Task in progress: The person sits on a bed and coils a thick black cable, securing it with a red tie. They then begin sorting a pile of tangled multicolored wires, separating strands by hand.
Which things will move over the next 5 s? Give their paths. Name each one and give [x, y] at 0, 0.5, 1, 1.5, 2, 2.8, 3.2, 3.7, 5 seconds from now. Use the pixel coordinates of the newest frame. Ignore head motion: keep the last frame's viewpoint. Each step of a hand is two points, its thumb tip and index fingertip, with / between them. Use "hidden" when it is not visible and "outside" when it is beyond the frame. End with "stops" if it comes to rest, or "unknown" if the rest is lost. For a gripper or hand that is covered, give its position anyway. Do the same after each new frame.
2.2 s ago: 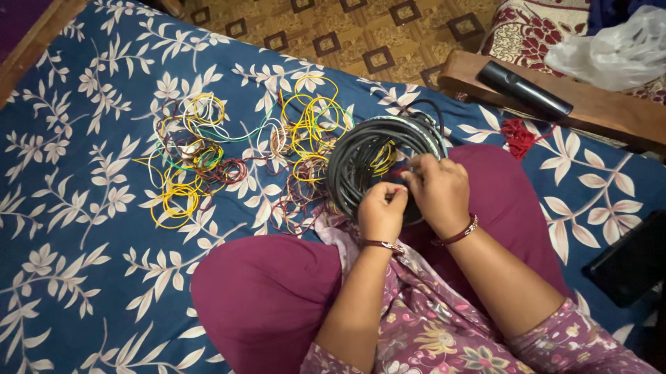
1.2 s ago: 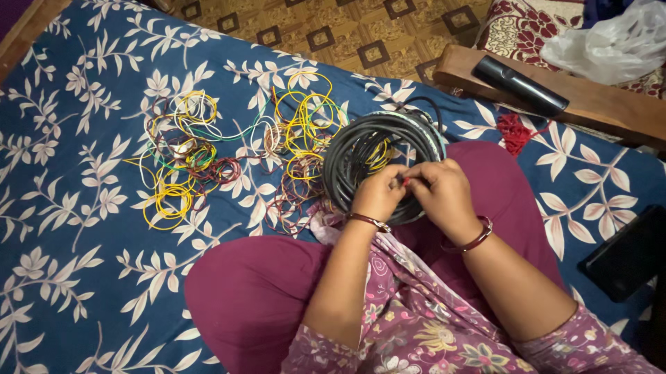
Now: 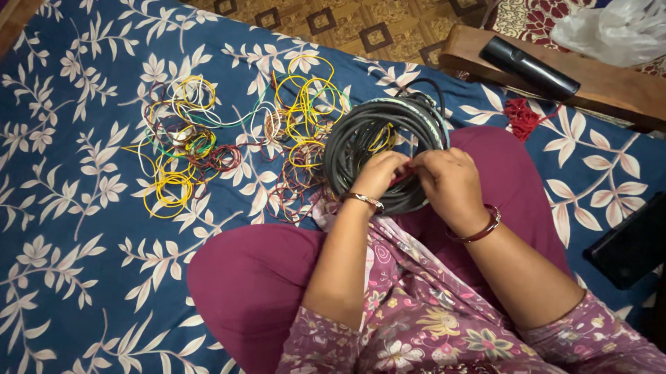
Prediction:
coiled thick black cable: [383, 154] [379, 155] [381, 148] [385, 149] [384, 146] [383, 145] [384, 149] [392, 143] [410, 124]
red tie: [406, 169] [402, 162] [405, 161] [408, 159] [407, 158] [408, 161] [408, 162] [426, 166] [376, 158]
left hand: [400, 159]/[407, 163] [395, 147]/[397, 150] [408, 145]/[401, 157] [408, 151]/[399, 159] [404, 155]/[399, 163] [402, 152]/[398, 161] [400, 153]/[395, 165] [440, 184]/[413, 147] [355, 168]/[383, 143]
right hand: [420, 168]/[414, 165] [411, 183]/[404, 183] [410, 178]/[412, 171] [417, 171]/[426, 172] [420, 173]/[420, 174] [421, 172]/[422, 173] [421, 171]/[423, 170] [479, 132]/[475, 120] [467, 119]/[461, 101]

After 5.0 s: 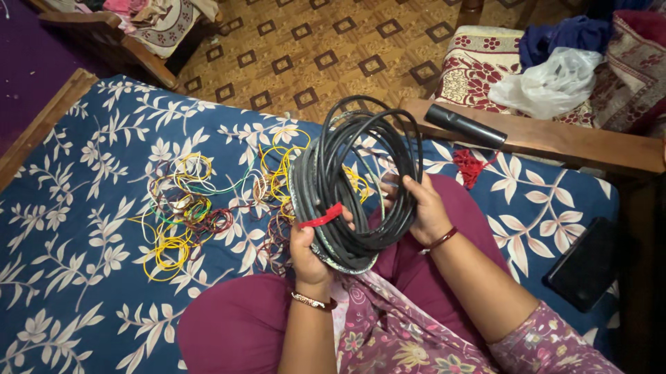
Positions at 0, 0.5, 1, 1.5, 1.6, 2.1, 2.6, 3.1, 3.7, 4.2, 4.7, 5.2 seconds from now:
coiled thick black cable: [356, 187] [351, 190] [363, 187] [363, 186] [363, 186] [362, 174] [403, 145] [416, 162] [415, 164] [393, 176] [461, 106] [548, 42]
red tie: [324, 217] [331, 217] [358, 219] [355, 219] [355, 219] [352, 199] [357, 180] [362, 186] [373, 192] [364, 197] [408, 148] [475, 84]
left hand: [305, 227]/[331, 204] [321, 226]/[330, 196] [359, 224]/[367, 197] [356, 222]/[365, 195] [356, 222]/[364, 195] [313, 217]/[316, 196] [374, 200]/[357, 180] [375, 208]/[352, 178] [378, 197]/[375, 185] [353, 191]/[360, 181] [346, 172]/[364, 161] [348, 171]/[366, 168]
right hand: [407, 179]/[403, 165] [351, 273]/[350, 215] [356, 273]/[351, 215] [357, 270]/[351, 217] [356, 271]/[351, 218] [356, 256]/[353, 213] [363, 234]/[377, 181] [381, 195]/[367, 183] [387, 194]/[374, 192] [375, 264]/[367, 200] [413, 199]/[421, 140] [488, 122]/[500, 78]

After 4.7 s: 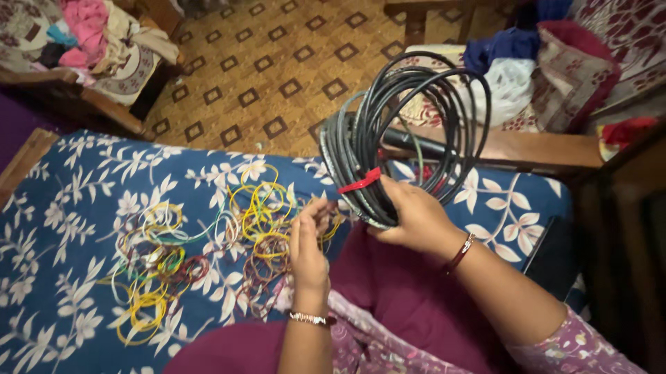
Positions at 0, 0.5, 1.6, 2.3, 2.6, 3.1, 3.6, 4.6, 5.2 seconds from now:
coiled thick black cable: [401, 140] [474, 64] [451, 86] [430, 114] stops
red tie: [362, 182] [419, 107] [423, 124] [428, 130] stops
tangled yellow wire: [265, 215] [265, 215] [265, 215] [268, 215] [263, 230] [269, 238] [262, 233] [247, 220] [247, 220]
tangled maroon wire: [266, 275] [266, 275] [266, 275] [277, 244] [269, 257] [254, 269] [249, 264] [198, 261] [198, 261]
left hand: [303, 217]/[321, 202] [308, 211]/[327, 204] [329, 193]/[344, 191] [282, 265]/[280, 263] [269, 264]/[265, 257] [267, 264]/[257, 251] [276, 265]/[269, 253] [245, 239]/[244, 236] [228, 253]/[209, 239]
right hand: [373, 234]/[371, 175] [437, 142]/[440, 101] [425, 117]/[423, 116] [308, 220]/[305, 218] [318, 223]/[316, 221] [326, 250]/[329, 245] [295, 221]/[293, 192] [397, 160]/[408, 136] [298, 225]/[288, 213]

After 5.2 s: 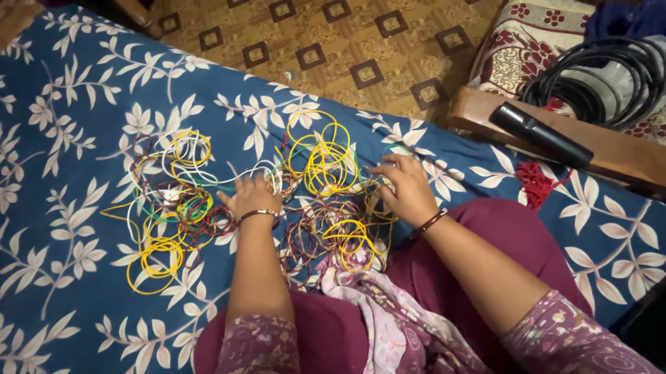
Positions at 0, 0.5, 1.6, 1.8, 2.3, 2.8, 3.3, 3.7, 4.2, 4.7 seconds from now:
thin green wire: [356, 166] [356, 166] [369, 225] [369, 224] [365, 226] [366, 227] [364, 223] stops
left hand: [278, 194]/[258, 173] [333, 197]/[326, 201] [368, 230]/[364, 223] [368, 228]/[364, 222] [366, 228]/[363, 224] [368, 230]/[362, 226] [369, 229]/[360, 228] stops
right hand: [382, 188]/[374, 170] [364, 212]/[355, 184] [361, 218]/[358, 210] [361, 221]/[358, 211] [362, 224]/[355, 212] [362, 226]/[353, 212] [361, 229]/[354, 214] stops

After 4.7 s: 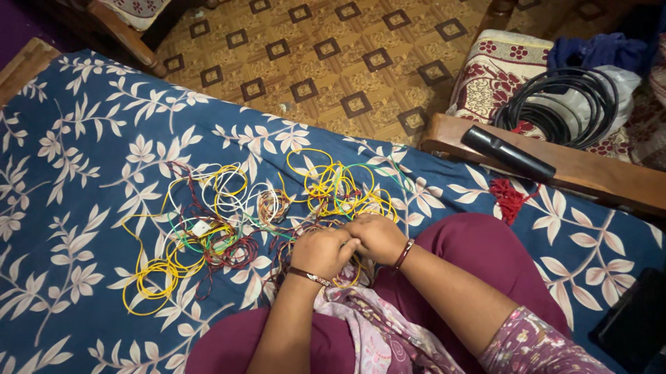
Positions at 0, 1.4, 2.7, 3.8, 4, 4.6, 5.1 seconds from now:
thin green wire: [352, 237] [352, 237] [359, 228] [352, 154] [349, 185] [386, 185] [348, 168]
tangled yellow wire: [339, 191] [339, 191] [339, 191] [369, 203] [371, 202] [363, 190] [364, 198]
left hand: [356, 242]/[346, 246] [359, 245]/[349, 248] [356, 233]/[343, 242] [233, 178]/[243, 188] [227, 185]/[226, 190] [369, 208]/[370, 198] [305, 186]/[313, 195]
right hand: [351, 245]/[344, 235] [352, 245]/[341, 232] [355, 217]/[347, 206] [456, 143]/[462, 140] [454, 145]/[457, 139] [387, 162]/[388, 155] [408, 159]/[416, 139]

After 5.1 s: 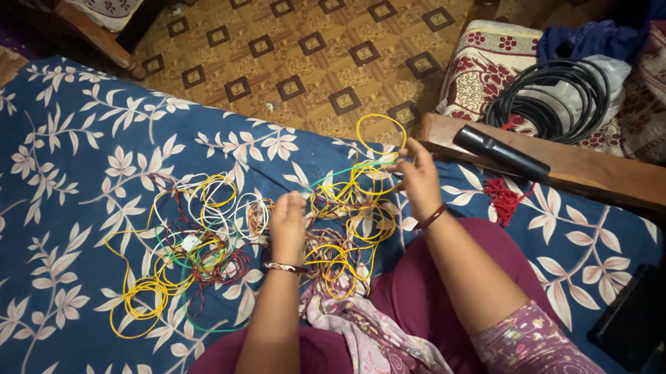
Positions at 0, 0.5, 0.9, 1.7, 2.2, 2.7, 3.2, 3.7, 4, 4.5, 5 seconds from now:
thin green wire: [338, 173] [319, 166] [342, 185] [308, 175] [274, 178] [271, 192] [342, 200] [387, 211] [377, 221] [364, 260] [384, 218]
tangled yellow wire: [356, 203] [353, 202] [354, 205] [350, 207] [352, 210] [356, 224] stops
left hand: [294, 195]/[303, 203] [282, 194]/[286, 199] [303, 201]/[308, 207] [215, 197]/[231, 206] [185, 199]/[200, 206] [229, 198]/[229, 195] [307, 206]/[319, 216] [325, 252]/[319, 247] [312, 267]/[303, 264] [357, 271]/[345, 262] [314, 267]/[307, 264]
right hand: [400, 162]/[407, 140] [383, 170]/[396, 138] [372, 181]/[372, 174] [379, 179]/[390, 157] [382, 236]/[393, 223] [400, 206]/[402, 168] [400, 212]/[376, 206] [494, 181]/[485, 187] [549, 180]/[534, 177] [376, 260]/[375, 256] [488, 173]/[478, 185]

